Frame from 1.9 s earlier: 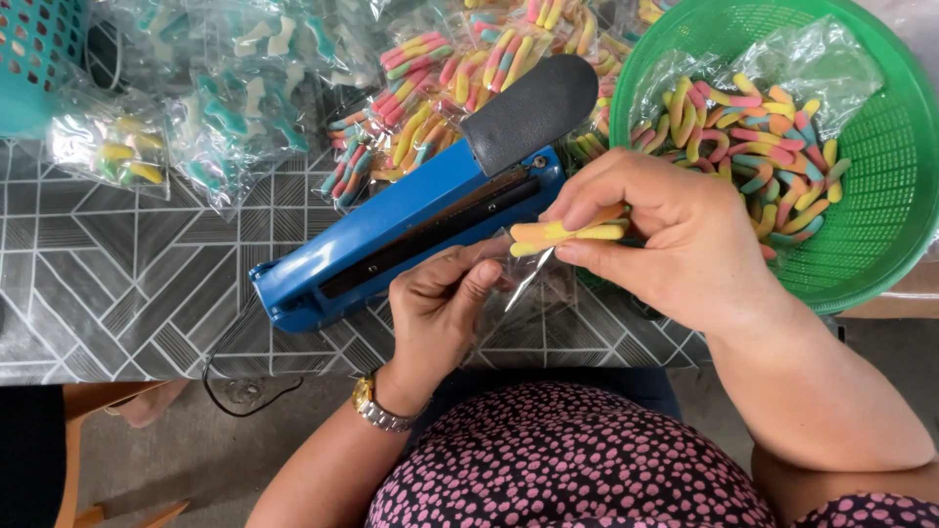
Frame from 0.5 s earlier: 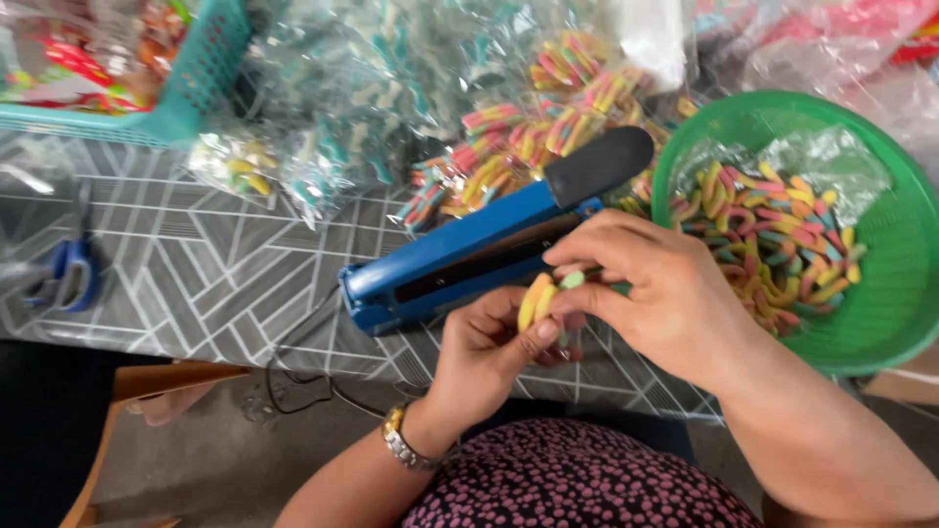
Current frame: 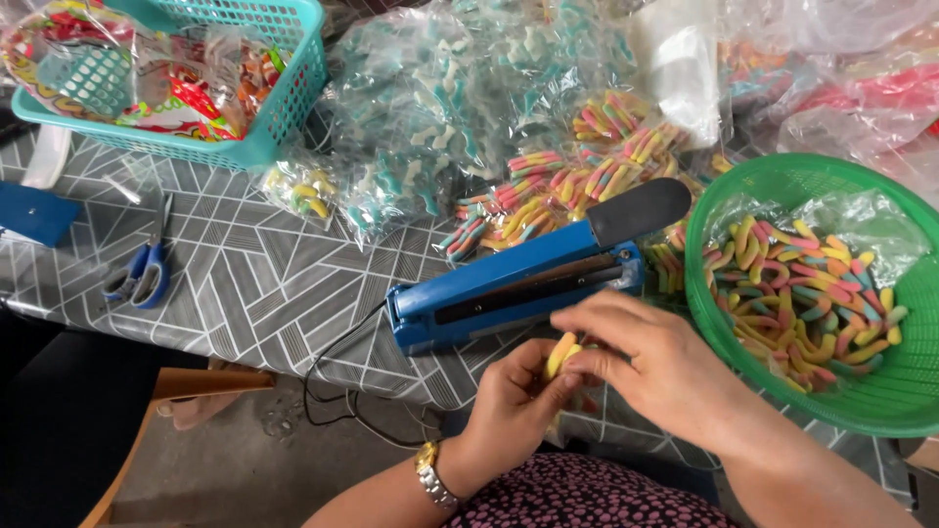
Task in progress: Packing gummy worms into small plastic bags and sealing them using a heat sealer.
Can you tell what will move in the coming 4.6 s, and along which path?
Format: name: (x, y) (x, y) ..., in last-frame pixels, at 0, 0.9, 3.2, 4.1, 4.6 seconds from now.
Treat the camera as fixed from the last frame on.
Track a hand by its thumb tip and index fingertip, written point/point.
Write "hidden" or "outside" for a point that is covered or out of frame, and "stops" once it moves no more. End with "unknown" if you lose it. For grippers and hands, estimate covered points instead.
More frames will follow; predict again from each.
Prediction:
small clear plastic bag: (560, 389) (557, 381) (600, 388) (601, 389) (583, 392)
small bunch of gummy worms: (562, 355) (556, 355) (612, 389) (614, 391) (584, 389)
left hand: (577, 376)/(582, 361) (571, 362)/(541, 281) outside (480, 343)/(477, 301) (569, 388)/(579, 375)
right hand: (578, 356)/(556, 326) (580, 382)/(565, 335) (643, 377)/(617, 358) (636, 378)/(622, 377) (587, 368)/(586, 367)

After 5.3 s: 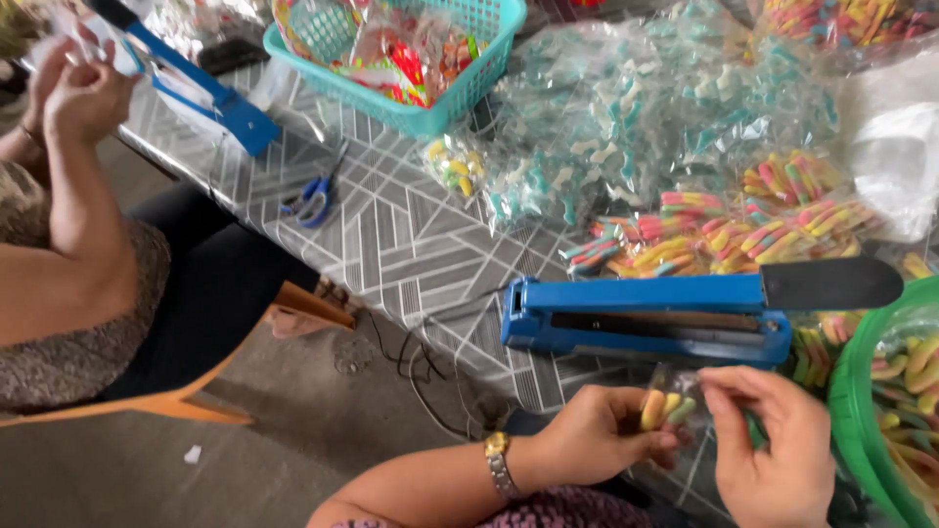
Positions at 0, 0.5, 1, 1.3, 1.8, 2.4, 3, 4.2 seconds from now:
small clear plastic bag: (668, 417) (622, 408) (622, 416) (624, 399) (632, 394) (635, 395) (635, 404) (636, 405)
small bunch of gummy worms: (665, 409) (622, 364) (619, 368) (623, 353) (630, 352) (632, 347) (631, 353) (633, 359)
left hand: (677, 449)/(671, 441) (649, 385)/(642, 394) (645, 381)/(633, 398) (644, 378)/(636, 390) (649, 376)/(650, 389) (647, 373)/(652, 386) (658, 379)/(653, 391) (664, 394)/(658, 400)
right hand: (716, 397)/(721, 381) (652, 386)/(624, 330) (642, 384)/(614, 329) (635, 351)/(624, 312) (673, 351)/(682, 332) (665, 228)/(693, 223) (662, 255)/(690, 244) (693, 258)/(690, 249)

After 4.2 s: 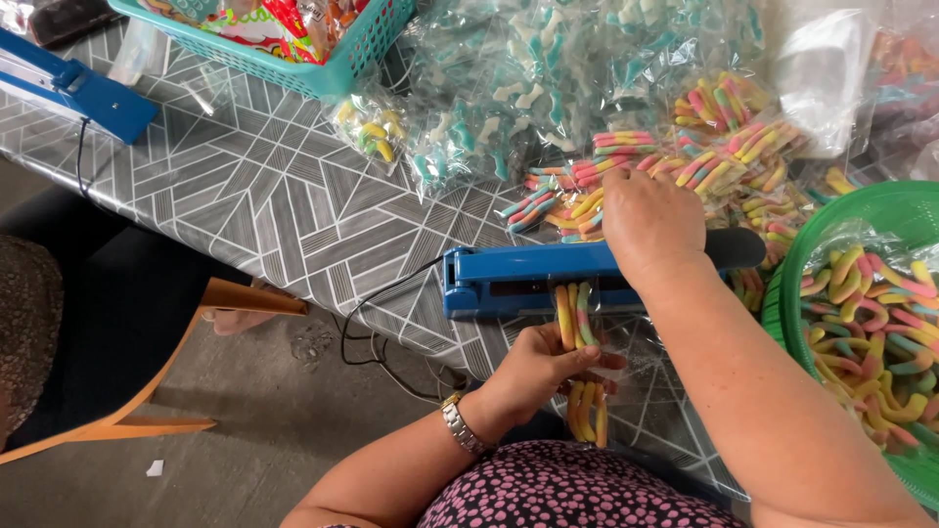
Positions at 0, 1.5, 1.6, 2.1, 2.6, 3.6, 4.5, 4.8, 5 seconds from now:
right hand: (626, 200)/(623, 189) (634, 209)/(625, 198) (628, 210)/(625, 213) (619, 192)/(622, 199) (621, 183)/(628, 175) (614, 163)/(665, 163) (633, 203)/(632, 213) (641, 193)/(631, 204) (652, 217)/(634, 184)

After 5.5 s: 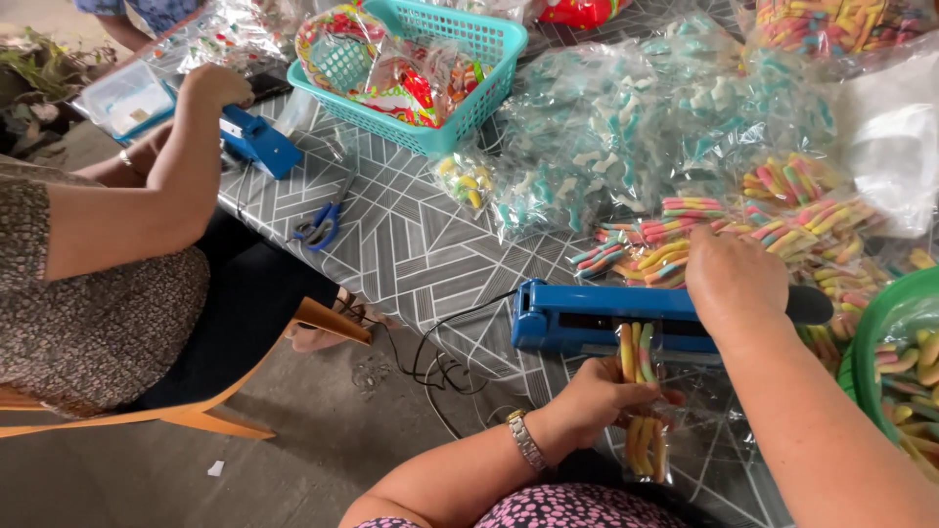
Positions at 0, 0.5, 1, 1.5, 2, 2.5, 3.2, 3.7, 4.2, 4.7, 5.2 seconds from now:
small clear plastic bag: (643, 400) (642, 398) (641, 396) (641, 400) (640, 392) (642, 392) (639, 385) (641, 383) (632, 392) (635, 387) (638, 380)
left hand: (661, 383)/(659, 383) (661, 396)/(658, 388) (668, 384)/(659, 380) (661, 392)/(651, 386) (669, 383)/(659, 381) (674, 381)/(663, 380) (665, 358)/(661, 370) (663, 356)/(660, 371) (655, 360)/(652, 376) stops
right hand: (713, 266)/(708, 261) (719, 230)/(722, 230) (684, 368)/(655, 316) (647, 348)/(628, 322) (684, 325)/(666, 315) (660, 340)/(664, 328) (664, 313)/(665, 351) (670, 319)/(661, 339) (640, 334)/(648, 330) (660, 342)/(647, 321) (700, 351)/(692, 339)

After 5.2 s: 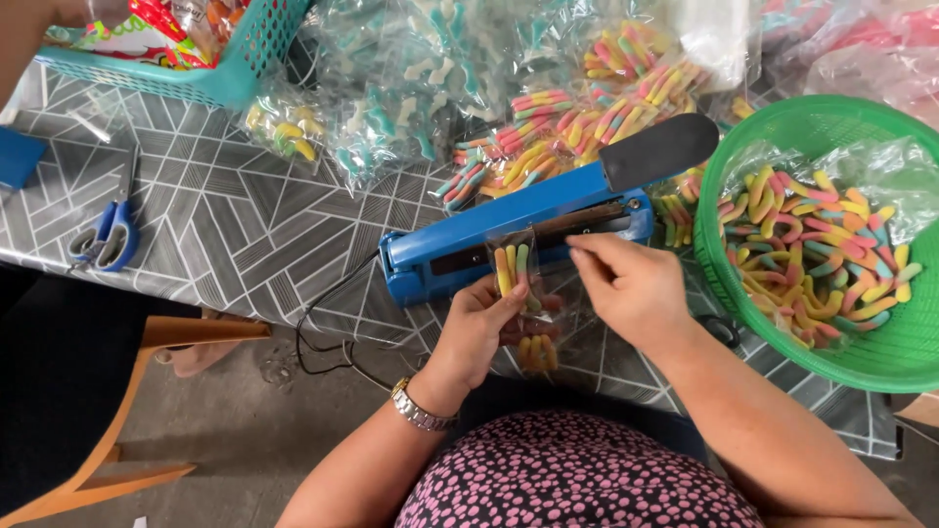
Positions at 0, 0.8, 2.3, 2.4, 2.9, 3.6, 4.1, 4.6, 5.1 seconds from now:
small clear plastic bag: (525, 305) (530, 297) (558, 337) (556, 334) (566, 333) (558, 325) (527, 307) (547, 309) (544, 310)
small bunch of gummy worms: (512, 270) (516, 268) (557, 323) (556, 320) (566, 319) (556, 310) (521, 295) (548, 294) (549, 283)
black scissors: (713, 327) (713, 327) (713, 327) (713, 327) (713, 327) (713, 327) (713, 327) (713, 327) (701, 343)
left hand: (535, 276)/(539, 286) (540, 283)/(540, 291) (584, 347)/(580, 351) (585, 346)/(579, 350) (590, 345)/(584, 350) (598, 337)/(585, 347) (546, 328)/(541, 313) (548, 335)/(549, 279) (538, 335)/(563, 286)
right hand: (577, 255)/(567, 245) (529, 229)/(531, 219) (574, 300)/(564, 262) (579, 294)/(571, 270) (584, 281)/(574, 278) (619, 268)/(611, 235) (696, 364)/(698, 363) (717, 356)/(718, 334) (697, 368)/(698, 324)

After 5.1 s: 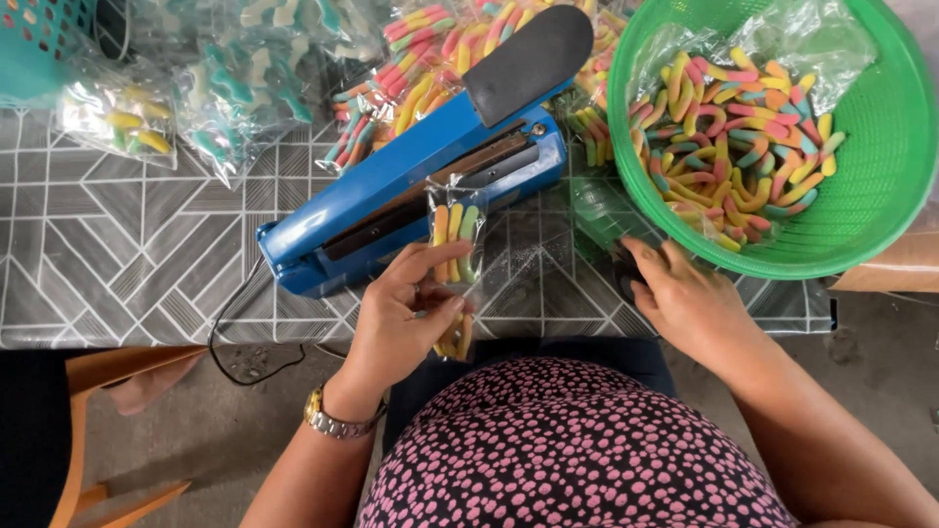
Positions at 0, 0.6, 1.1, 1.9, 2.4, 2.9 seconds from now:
small clear plastic bag: (455, 273) (463, 283) (496, 295) (504, 301) (488, 287) outside
small bunch of gummy worms: (453, 242) (470, 235) (509, 249) (522, 256) (498, 249) hidden
black scissors: (624, 271) (589, 342) (537, 330) (535, 318) (614, 308) (674, 239)
left hand: (455, 300)/(467, 243) (467, 313)/(483, 234) (499, 324)/(527, 246) (513, 335)/(534, 249) (492, 322)/(513, 246) (631, 34)/(578, 50)
right hand: (634, 289)/(629, 244) (599, 374)/(574, 322) (577, 370)/(547, 334) (562, 361)/(534, 325) (628, 349)/(602, 307) (633, 278)/(635, 257)

